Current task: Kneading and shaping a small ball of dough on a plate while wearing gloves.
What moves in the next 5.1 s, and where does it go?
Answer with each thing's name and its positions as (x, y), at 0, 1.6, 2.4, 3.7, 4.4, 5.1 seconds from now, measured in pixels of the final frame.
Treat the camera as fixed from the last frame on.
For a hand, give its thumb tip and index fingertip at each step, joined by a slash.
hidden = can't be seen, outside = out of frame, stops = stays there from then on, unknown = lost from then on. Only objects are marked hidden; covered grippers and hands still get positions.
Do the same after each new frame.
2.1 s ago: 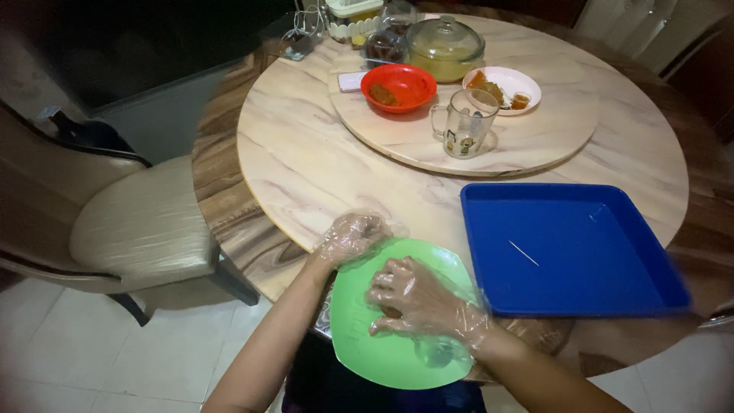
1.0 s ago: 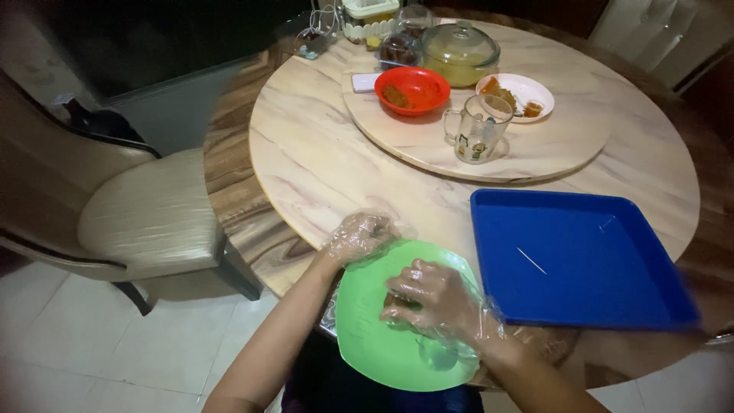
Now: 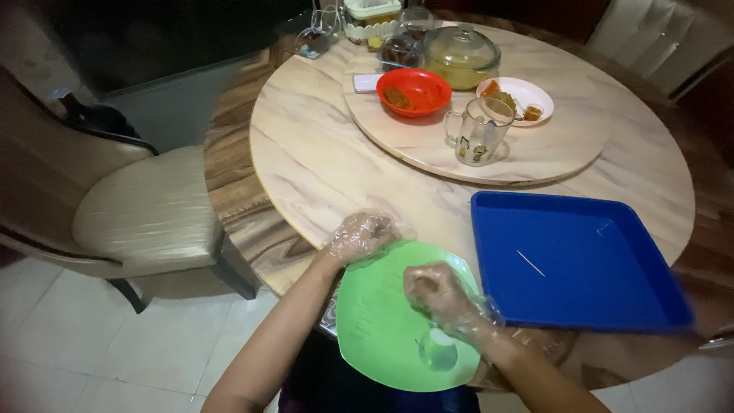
small brown dough ball: (422, 289) hidden (401, 294) (399, 316) (393, 311) (390, 308)
left hand: (396, 239)/(389, 240) (349, 282)/(340, 289) (350, 293)/(341, 262) (366, 273)/(355, 252) (367, 274)/(356, 253) (358, 283)/(359, 255)
right hand: (398, 290)/(406, 292) (399, 295)/(376, 267) (379, 298)/(392, 293) (374, 315)/(397, 319) (382, 302)/(390, 297) (367, 304)/(386, 304)

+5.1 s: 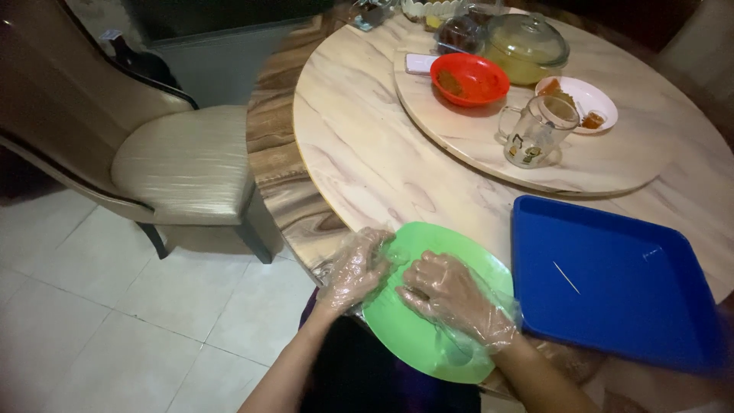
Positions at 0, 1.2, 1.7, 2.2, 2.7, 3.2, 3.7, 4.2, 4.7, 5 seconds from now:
small brown dough ball: (419, 294) (422, 289) (456, 260) (416, 305) (420, 304) (444, 292) (434, 293) (424, 296) (445, 279) hidden
right hand: (396, 286)/(415, 289) (399, 292)/(421, 290) (434, 256)/(441, 269) (410, 286)/(411, 276) (397, 314)/(414, 301) (417, 284)/(440, 291) (410, 306)/(416, 270) (407, 286)/(413, 285) (415, 290)/(431, 257) (417, 302)/(418, 266)

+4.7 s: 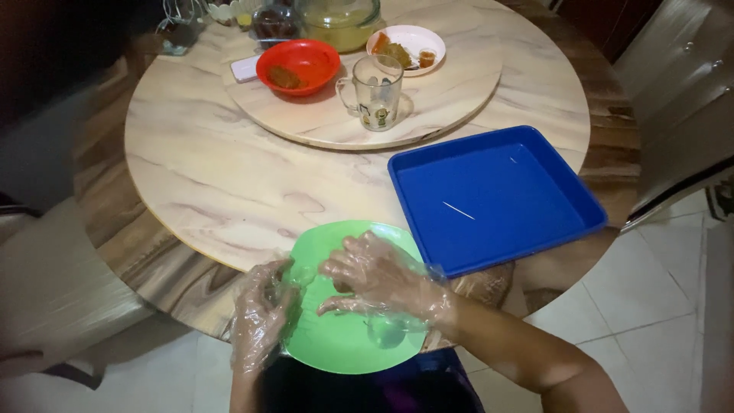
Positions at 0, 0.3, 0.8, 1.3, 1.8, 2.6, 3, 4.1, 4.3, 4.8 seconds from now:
right hand: (319, 312)/(323, 271) (325, 323)/(313, 288) (322, 312)/(342, 304) (319, 298)/(346, 293) (310, 326)/(303, 295) (310, 317)/(341, 314) (327, 325)/(322, 297) (312, 312)/(303, 274) (308, 313)/(304, 279) (313, 291)/(341, 301)

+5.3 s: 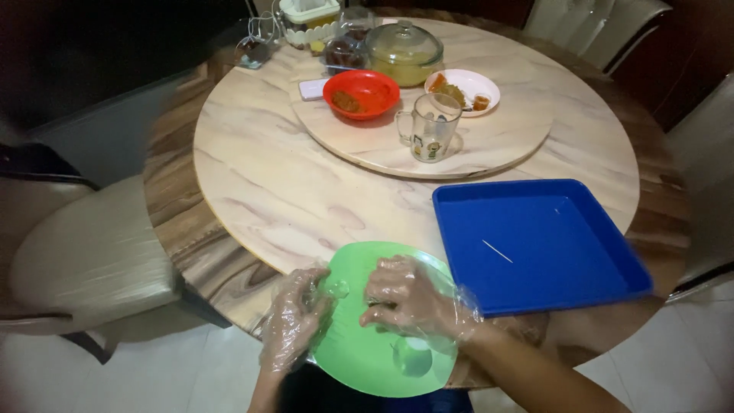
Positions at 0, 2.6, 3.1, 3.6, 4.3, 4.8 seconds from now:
left hand: (329, 297)/(328, 271) (407, 310)/(396, 325) (394, 309)/(383, 293) (375, 321)/(386, 310) (408, 318)/(392, 314) (410, 318)/(412, 308)
right hand: (359, 322)/(373, 303) (393, 258)/(387, 241) (417, 250)/(413, 231) (388, 261)/(390, 247) (392, 259)/(391, 246) (400, 263)/(383, 242)

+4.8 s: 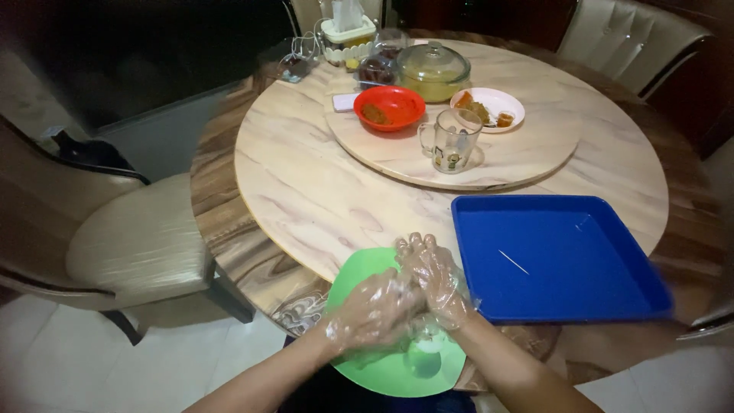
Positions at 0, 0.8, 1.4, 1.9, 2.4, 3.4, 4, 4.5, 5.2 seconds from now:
left hand: (417, 314)/(421, 306) (425, 326)/(412, 321) (420, 329)/(414, 317) (433, 336)/(432, 326) (433, 335)/(420, 332) (413, 338)/(406, 329) (413, 341)/(420, 326) (419, 328)/(425, 316) (428, 328)/(422, 324)
right hand: (414, 267)/(399, 245) (398, 259)/(403, 251) (395, 255)/(403, 249) (398, 254)/(402, 246) (398, 257)/(399, 240) (393, 262)/(400, 255) (393, 259)/(402, 251) (406, 254)/(406, 249) (396, 250)/(405, 251)

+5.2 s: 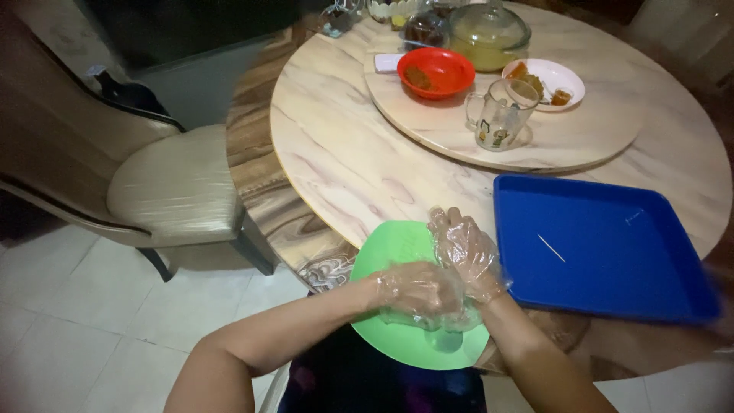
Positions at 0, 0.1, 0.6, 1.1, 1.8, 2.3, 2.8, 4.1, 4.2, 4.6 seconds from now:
small brown dough ball: hidden hidden hidden hidden (439, 269) hidden hidden (428, 253) (432, 252) hidden
left hand: (458, 306)/(452, 302) (457, 307)/(448, 303) (446, 323)/(431, 309) (445, 286)/(435, 282) (446, 314)/(456, 299) (424, 303)/(414, 297) (440, 311)/(421, 296) (431, 281)/(429, 281) (439, 283)/(433, 282) (440, 286)/(421, 283)
right hand: (433, 225)/(441, 227) (430, 227)/(441, 227) (432, 227)/(441, 228) (434, 234)/(438, 228) (441, 227)/(443, 226) (435, 232)/(433, 224) (444, 235)/(439, 233) (451, 236)/(442, 236) stops

